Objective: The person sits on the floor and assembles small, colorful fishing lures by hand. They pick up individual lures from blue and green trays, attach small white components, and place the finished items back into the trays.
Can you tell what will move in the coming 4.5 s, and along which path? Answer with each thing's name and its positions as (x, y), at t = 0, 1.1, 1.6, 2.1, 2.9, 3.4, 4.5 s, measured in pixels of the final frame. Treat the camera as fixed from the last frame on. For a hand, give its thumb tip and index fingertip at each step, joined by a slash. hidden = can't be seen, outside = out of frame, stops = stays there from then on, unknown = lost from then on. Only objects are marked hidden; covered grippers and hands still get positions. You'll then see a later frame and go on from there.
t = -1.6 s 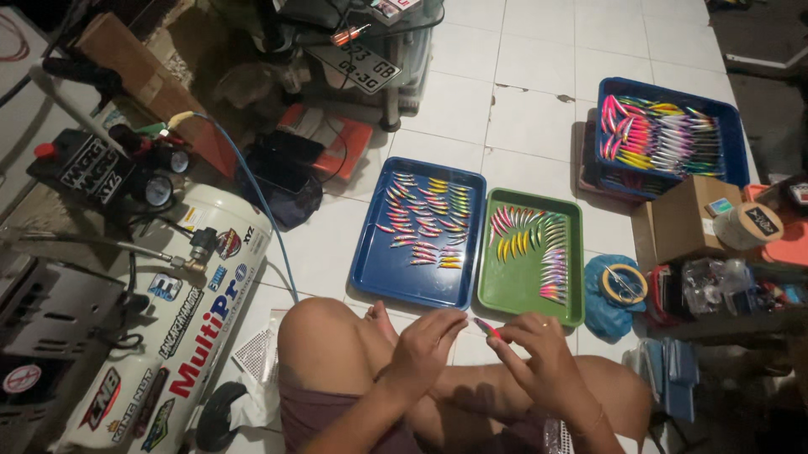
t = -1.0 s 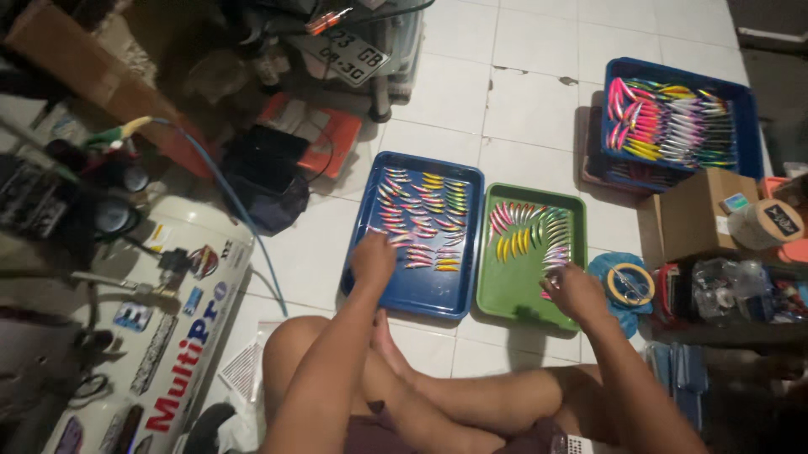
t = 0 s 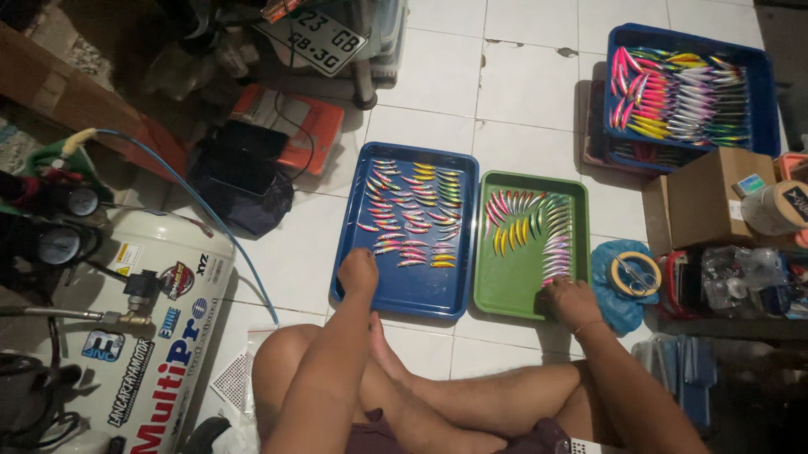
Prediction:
pink and blue fishing lure: (385, 250) (384, 290) stops
pink and blue fishing lure: (549, 285) (491, 387) (475, 347) (489, 376) (488, 380) (486, 378) (490, 389)
left hand: (370, 257)/(370, 259) (493, 399)/(506, 396) (481, 359)/(480, 346) (496, 391)/(495, 374) (493, 390)/(494, 376) (494, 384)/(491, 367) (488, 398)/(492, 382)
right hand: (555, 298)/(548, 290) (531, 441)/(509, 426) (527, 372)/(541, 341) (503, 381)/(518, 375) (505, 395)/(506, 394) (502, 389)/(507, 389) (489, 392)/(498, 387)

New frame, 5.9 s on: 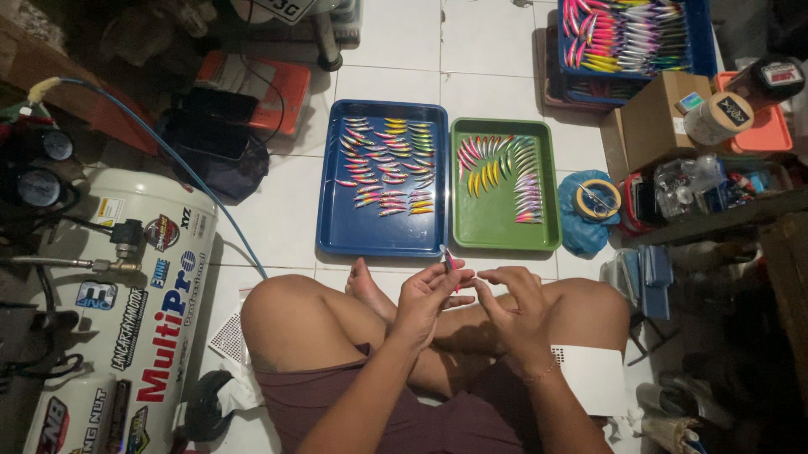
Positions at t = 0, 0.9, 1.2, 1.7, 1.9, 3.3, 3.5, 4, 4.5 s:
pink and blue fishing lure: (451, 262) (462, 270) (462, 272) (464, 272) (464, 272) (464, 274) (464, 271) (479, 264) (363, 210)
left hand: (457, 272)/(461, 264) (468, 279)/(472, 265) (473, 284)/(477, 273) (471, 280)/(478, 270) (471, 282)/(478, 273) (468, 276)/(469, 274) (462, 274)/(460, 263) (454, 264)/(450, 268) (342, 210)/(345, 214)
right hand: (477, 283)/(480, 274) (477, 277)/(481, 270) (467, 278)/(471, 269) (467, 280)/(471, 271) (469, 280)/(471, 271) (469, 290)/(471, 277) (469, 283)/(473, 270) (491, 270)/(493, 262) (560, 278)/(563, 264)

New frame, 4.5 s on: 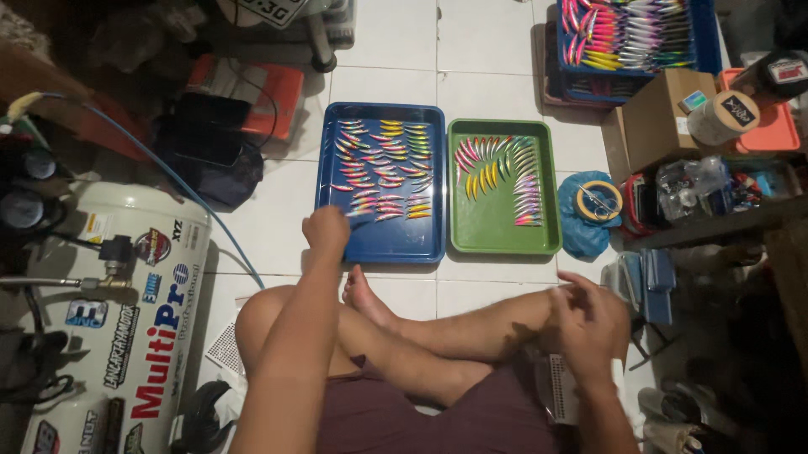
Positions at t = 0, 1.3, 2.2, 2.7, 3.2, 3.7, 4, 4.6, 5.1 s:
white sheet of lure eye stickers: (571, 388) (589, 389) (483, 282) (480, 284) (488, 279) (482, 279) (484, 284) (493, 282) (491, 285)
left hand: (337, 217)/(341, 220) (518, 349)/(509, 332) (480, 298)/(476, 285) (479, 297)/(480, 294) (478, 293)/(478, 286) (479, 298)/(481, 292) stops
right hand: (558, 291)/(562, 276) (625, 370)/(622, 375) (481, 302)/(483, 292) (483, 301)/(485, 298) (489, 290)/(495, 285) (485, 300)/(503, 293) (491, 291)/(517, 278) (484, 298)/(508, 281) (481, 301)/(497, 285)

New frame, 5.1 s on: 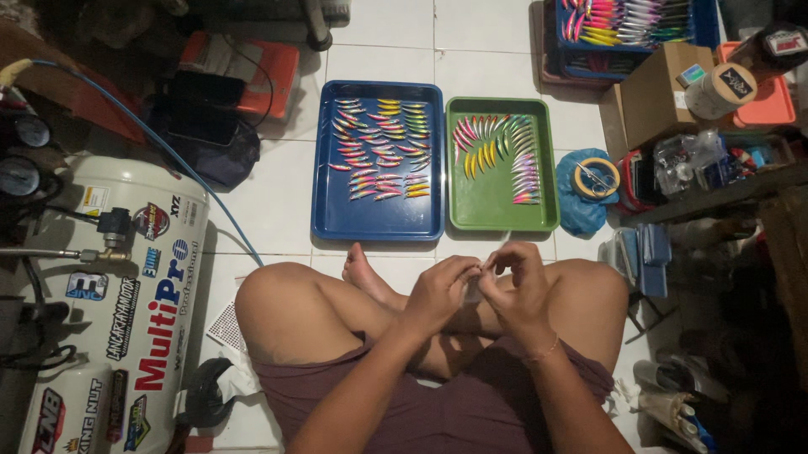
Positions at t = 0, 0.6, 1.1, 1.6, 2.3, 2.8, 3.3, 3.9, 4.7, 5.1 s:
pink and blue fishing lure: (525, 202) (525, 202) (525, 202) (525, 202) (525, 202) (525, 202) (525, 202) (526, 198) (471, 219) (438, 220)
white sheet of lure eye stickers: (492, 255) (484, 247) (487, 245) (509, 268) (588, 339) (583, 330) stops
left hand: (476, 268)/(481, 265) (475, 269)/(482, 259) (471, 272)/(480, 261) (493, 276)/(488, 261) (565, 326)/(563, 313) (501, 291)/(503, 279) (405, 196)/(415, 208) (394, 190)/(406, 201) (458, 227)/(460, 215) (441, 225)/(444, 218)
right hand: (483, 269)/(498, 252) (480, 267)/(500, 250) (481, 267)/(494, 257) (563, 259)/(591, 241) (670, 282)/(666, 265) (577, 161)/(569, 176) (522, 198)/(537, 208) (520, 202)/(539, 205) (472, 231)/(471, 230) (477, 232)/(477, 227)

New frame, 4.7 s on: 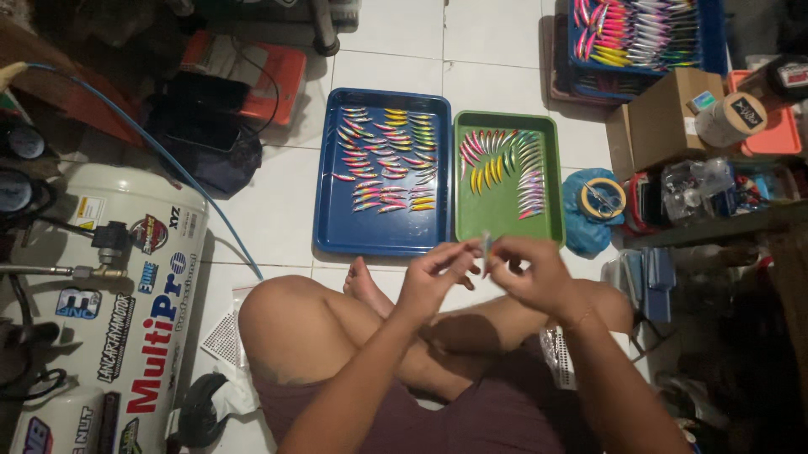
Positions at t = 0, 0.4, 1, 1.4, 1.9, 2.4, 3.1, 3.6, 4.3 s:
pink and blue fishing lure: (486, 250) (450, 247) (465, 258) (464, 259) (472, 266) (492, 284) (479, 280) stops
left hand: (472, 257)/(473, 244) (453, 251)/(454, 243) (477, 267)/(465, 253) (464, 263)/(464, 252) (477, 267)/(470, 255) (496, 293)/(487, 274) (482, 297)/(479, 282) stops
right hand: (485, 261)/(484, 260) (489, 261)/(489, 255) (481, 260)/(483, 253) (476, 265)/(485, 254) (482, 272)/(487, 271) (495, 290)/(502, 282) (480, 287)/(487, 279) (480, 288)/(488, 281) (491, 292)/(492, 279)

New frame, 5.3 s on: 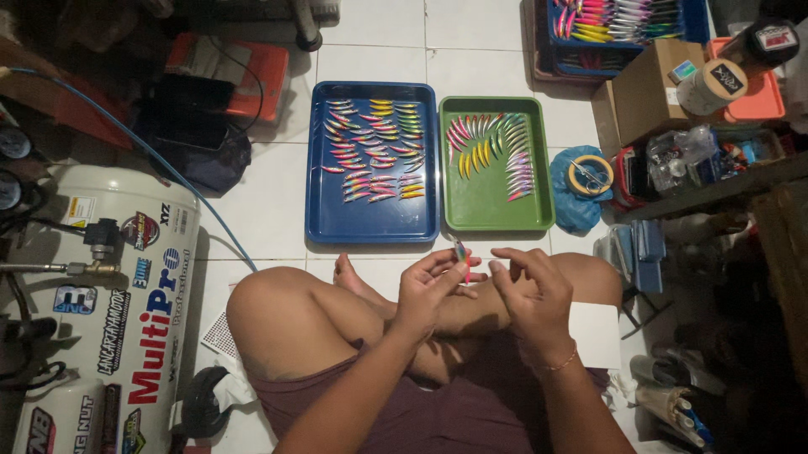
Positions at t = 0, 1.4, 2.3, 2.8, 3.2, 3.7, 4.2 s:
pink and blue fishing lure: (463, 259) (458, 260) (463, 255) (462, 263) (464, 259) (474, 259) (483, 252)
left hand: (469, 264)/(469, 250) (467, 265)/(472, 252) (467, 272)/(473, 256) (463, 266)/(466, 252) (464, 263)/(458, 258) (455, 257)/(458, 255) (427, 243)/(433, 257)
right hand: (494, 263)/(493, 250) (461, 266)/(464, 254) (470, 262)/(469, 252) (483, 267)/(483, 260) (471, 267)/(475, 258) (488, 260)/(488, 255) (494, 258)/(499, 251)

